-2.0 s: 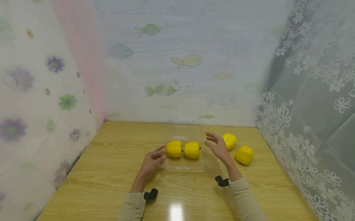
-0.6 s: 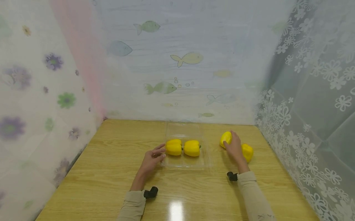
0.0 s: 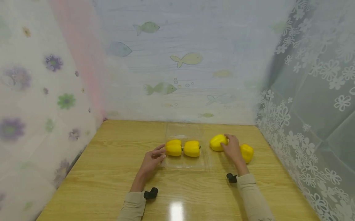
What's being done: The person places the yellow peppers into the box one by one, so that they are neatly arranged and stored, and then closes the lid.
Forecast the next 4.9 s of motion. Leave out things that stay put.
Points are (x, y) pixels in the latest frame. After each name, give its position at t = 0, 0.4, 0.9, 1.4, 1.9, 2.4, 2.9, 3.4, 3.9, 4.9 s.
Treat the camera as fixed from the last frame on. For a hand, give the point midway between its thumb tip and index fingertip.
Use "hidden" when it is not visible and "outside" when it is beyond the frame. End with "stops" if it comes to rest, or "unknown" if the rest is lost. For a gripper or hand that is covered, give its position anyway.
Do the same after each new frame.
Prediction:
yellow bell pepper: (219, 143) (218, 143) (216, 144) (214, 146) (213, 146) (213, 146) (215, 144) (217, 142) (215, 137) (208, 141)
right hand: (222, 138) (221, 139) (218, 141) (216, 142) (213, 143) (214, 143) (216, 141) (218, 139) (217, 137) (209, 141)

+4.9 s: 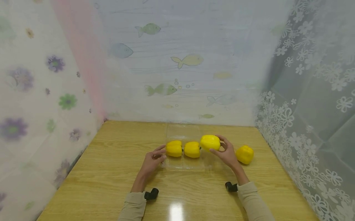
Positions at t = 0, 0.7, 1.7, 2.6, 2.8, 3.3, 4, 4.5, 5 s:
yellow bell pepper: (210, 143) (206, 145) (194, 151) (186, 156) (185, 156) (181, 157) (179, 159) stops
right hand: (211, 143) (207, 145) (195, 150) (186, 154) (185, 154) (182, 155) stops

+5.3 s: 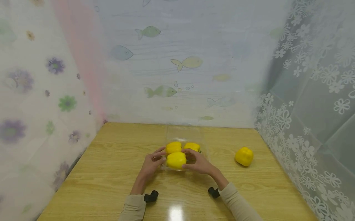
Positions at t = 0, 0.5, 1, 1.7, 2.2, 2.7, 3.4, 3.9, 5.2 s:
right hand: (180, 159) (179, 159) (180, 159) (180, 159) (184, 156) (203, 148) (233, 145) (244, 148) (244, 153)

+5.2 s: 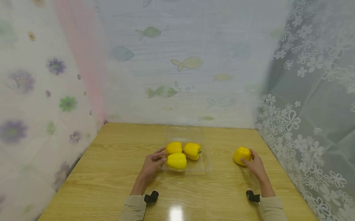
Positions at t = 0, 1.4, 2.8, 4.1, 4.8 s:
yellow bell pepper: (242, 156) (238, 154) (232, 153) (226, 154) (223, 152)
right hand: (244, 154) (237, 152) (232, 151) (226, 152) (222, 152)

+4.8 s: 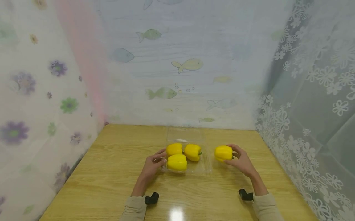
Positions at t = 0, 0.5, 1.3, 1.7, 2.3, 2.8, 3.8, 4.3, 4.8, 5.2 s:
yellow bell pepper: (224, 153) (220, 154) (209, 155) (204, 155) (201, 156) (199, 158) (197, 161) stops
right hand: (223, 153) (220, 153) (209, 155) (204, 155) (202, 154) (199, 157) stops

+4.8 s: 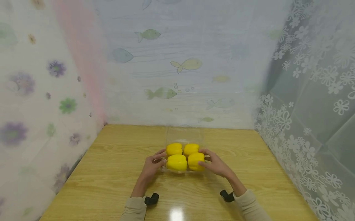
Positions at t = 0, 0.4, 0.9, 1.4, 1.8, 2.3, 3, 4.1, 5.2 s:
clear plastic box lid: (185, 135) (185, 135) (185, 135) (185, 135) (185, 135) (185, 135) (185, 134) (185, 126) (186, 126)
right hand: (197, 157) (196, 158) (196, 158) (201, 152) (207, 144) (206, 140) (202, 137) (203, 133) (205, 129)

